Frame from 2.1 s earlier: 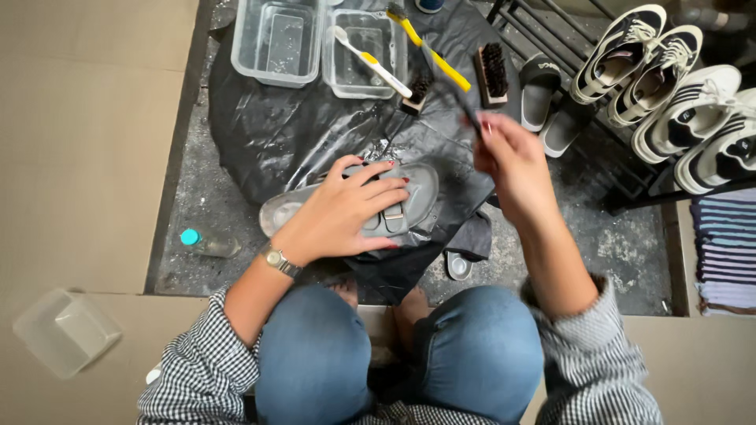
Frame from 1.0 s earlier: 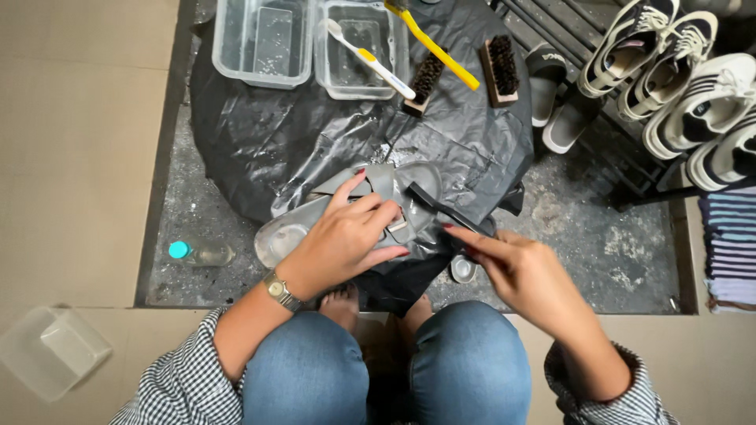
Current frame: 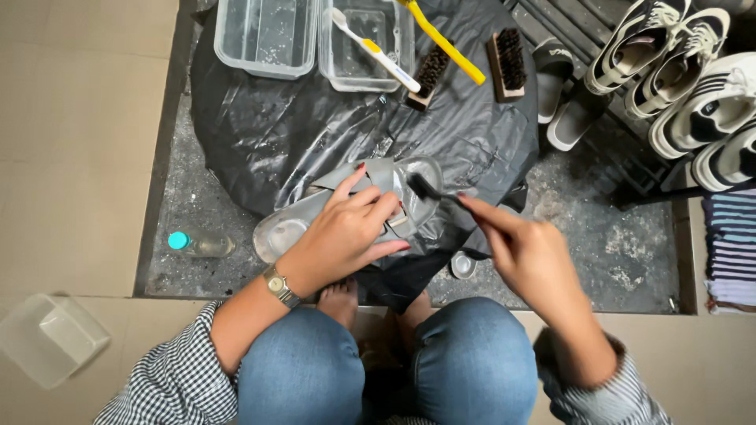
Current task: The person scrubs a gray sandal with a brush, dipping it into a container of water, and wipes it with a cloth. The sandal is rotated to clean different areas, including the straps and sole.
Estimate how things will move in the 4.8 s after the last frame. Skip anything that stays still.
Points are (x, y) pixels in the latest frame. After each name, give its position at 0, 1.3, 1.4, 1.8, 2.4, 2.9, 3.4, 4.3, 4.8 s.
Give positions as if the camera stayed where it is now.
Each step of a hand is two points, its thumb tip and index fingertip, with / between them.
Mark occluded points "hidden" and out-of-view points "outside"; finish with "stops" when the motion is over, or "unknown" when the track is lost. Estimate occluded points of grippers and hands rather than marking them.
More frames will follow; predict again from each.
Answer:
black toothbrush: (455, 199) (462, 193) (437, 175) (437, 172) (449, 185) (462, 178) (457, 174) (467, 159) (466, 155)
right hand: (485, 228)/(462, 204) (490, 209)/(465, 188) (454, 192)/(433, 172) (452, 192)/(431, 170) (471, 204)/(448, 177) (487, 196)/(463, 175) (480, 187)/(456, 169) (499, 171)/(472, 156) (498, 166)/(474, 154)

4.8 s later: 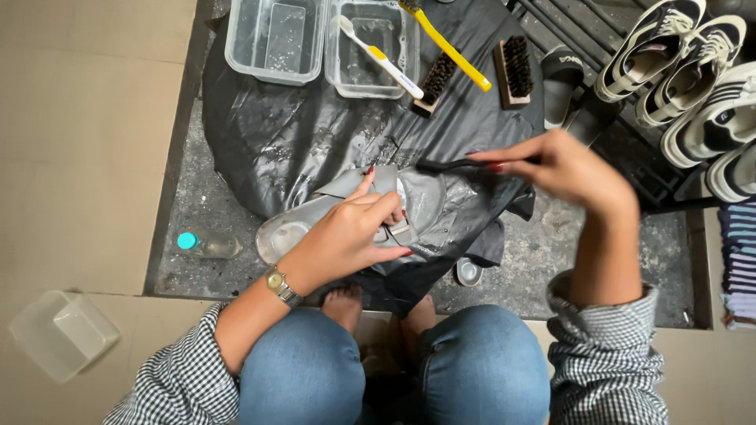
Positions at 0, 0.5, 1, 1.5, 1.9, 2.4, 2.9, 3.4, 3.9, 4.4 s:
black toothbrush: (471, 163) (452, 166) (446, 168) (475, 164) (456, 168) (474, 166) (453, 167) (484, 199) (468, 200) (448, 193)
right hand: (503, 175)/(480, 163) (473, 181)/(452, 164) (473, 179)/(449, 164) (497, 176)/(475, 161) (472, 177)/(452, 159) (498, 177)/(476, 163) (471, 181)/(449, 165) (521, 220)/(489, 198) (499, 220)/(468, 199) (464, 214)/(441, 193)

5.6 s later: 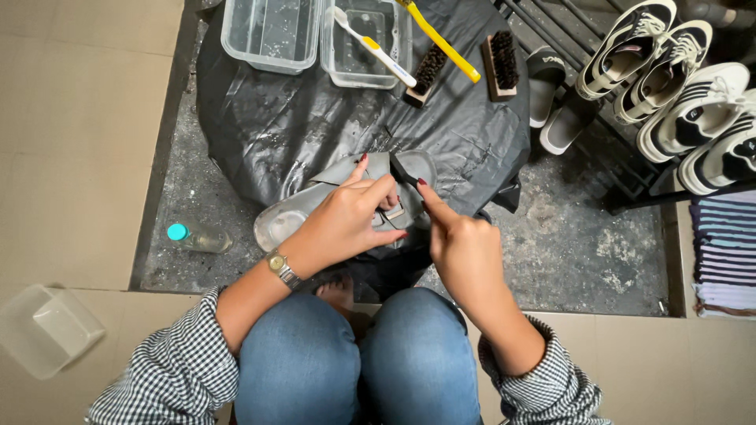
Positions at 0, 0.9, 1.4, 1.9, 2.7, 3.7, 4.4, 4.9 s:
black toothbrush: (422, 189) (428, 191) (436, 193) (439, 198) (469, 65) (403, 14) (439, 210) (431, 202)
right hand: (437, 222)/(417, 191) (443, 221)/(424, 192) (451, 221)/(435, 190) (456, 233)/(437, 202) (494, 110)/(476, 60) (422, 30)/(402, 9) (462, 243)/(446, 215) (442, 223)/(422, 195)

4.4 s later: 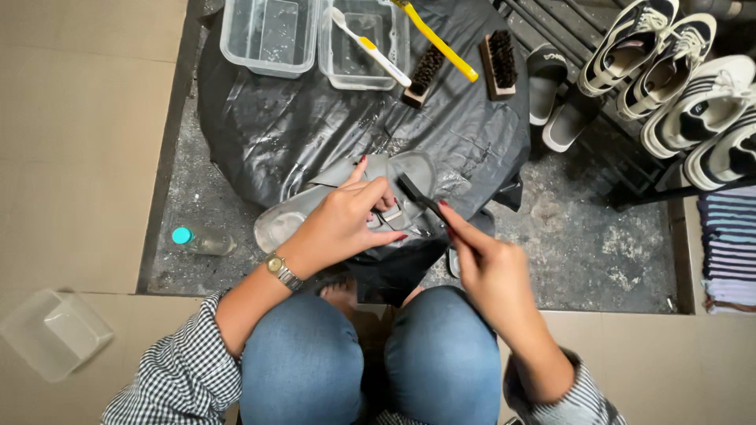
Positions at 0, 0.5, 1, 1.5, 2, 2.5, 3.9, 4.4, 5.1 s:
black toothbrush: (436, 209) (428, 201) (421, 198) (441, 222) (423, 187) (432, 193) (432, 172) (452, 170) (447, 160)
right hand: (459, 241)/(442, 214) (439, 222)/(419, 194) (434, 225)/(414, 198) (472, 252)/(446, 223) (441, 216)/(423, 184) (451, 226)/(431, 194) (457, 198)/(435, 174) (470, 187)/(448, 165) (470, 184)/(448, 164)

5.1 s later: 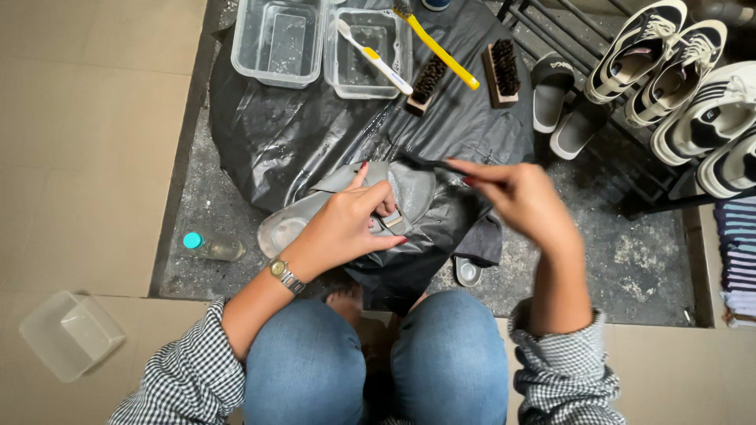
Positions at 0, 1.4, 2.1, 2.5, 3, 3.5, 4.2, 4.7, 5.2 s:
black toothbrush: (449, 166) (470, 191) (464, 140) (407, 79) (367, 73) (370, 73) (429, 211) (416, 214) (412, 216)
left hand: (400, 244)/(388, 213) (323, 207)/(356, 191) (327, 185)/(356, 200) (334, 194)/(355, 193) (330, 207)/(357, 197) (327, 215)/(353, 195) (315, 213)/(340, 214) (356, 268)/(340, 204) (326, 258)/(333, 208)
right hand: (472, 190)/(450, 170) (484, 214)/(477, 179) (473, 167)/(471, 142) (421, 97)/(410, 73) (378, 81)/(378, 93) (382, 83)/(374, 70) (459, 233)/(441, 213) (456, 228)/(429, 212) (435, 227)/(413, 215)

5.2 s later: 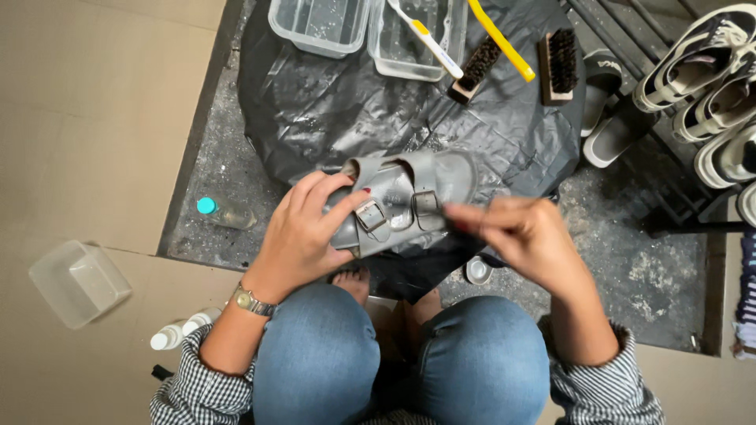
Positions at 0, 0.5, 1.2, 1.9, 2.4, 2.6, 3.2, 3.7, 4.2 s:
gray buckled sandal: (385, 202) (385, 202) (384, 203) (385, 202) (384, 206) (383, 205) (381, 221) (387, 213) (391, 209)
black toothbrush: (446, 213) (444, 208) (450, 194) (484, 182) (484, 187) (483, 182) (472, 209) (482, 230) (476, 232)
left hand: (347, 244)/(363, 193) (349, 247)/(363, 209) (355, 247)/(358, 221) (354, 246)/(368, 209) (359, 251)/(361, 195) (369, 256)/(376, 189) (396, 229)/(375, 157) (396, 223)/(376, 157) (381, 221)/(402, 205)
right hand: (470, 227)/(448, 211) (468, 223)/(453, 204) (470, 212)/(458, 193) (507, 202)/(500, 184) (513, 190)/(500, 186) (506, 188)/(494, 182) (501, 215)/(491, 194) (509, 242)/(489, 222) (494, 245)/(478, 225)

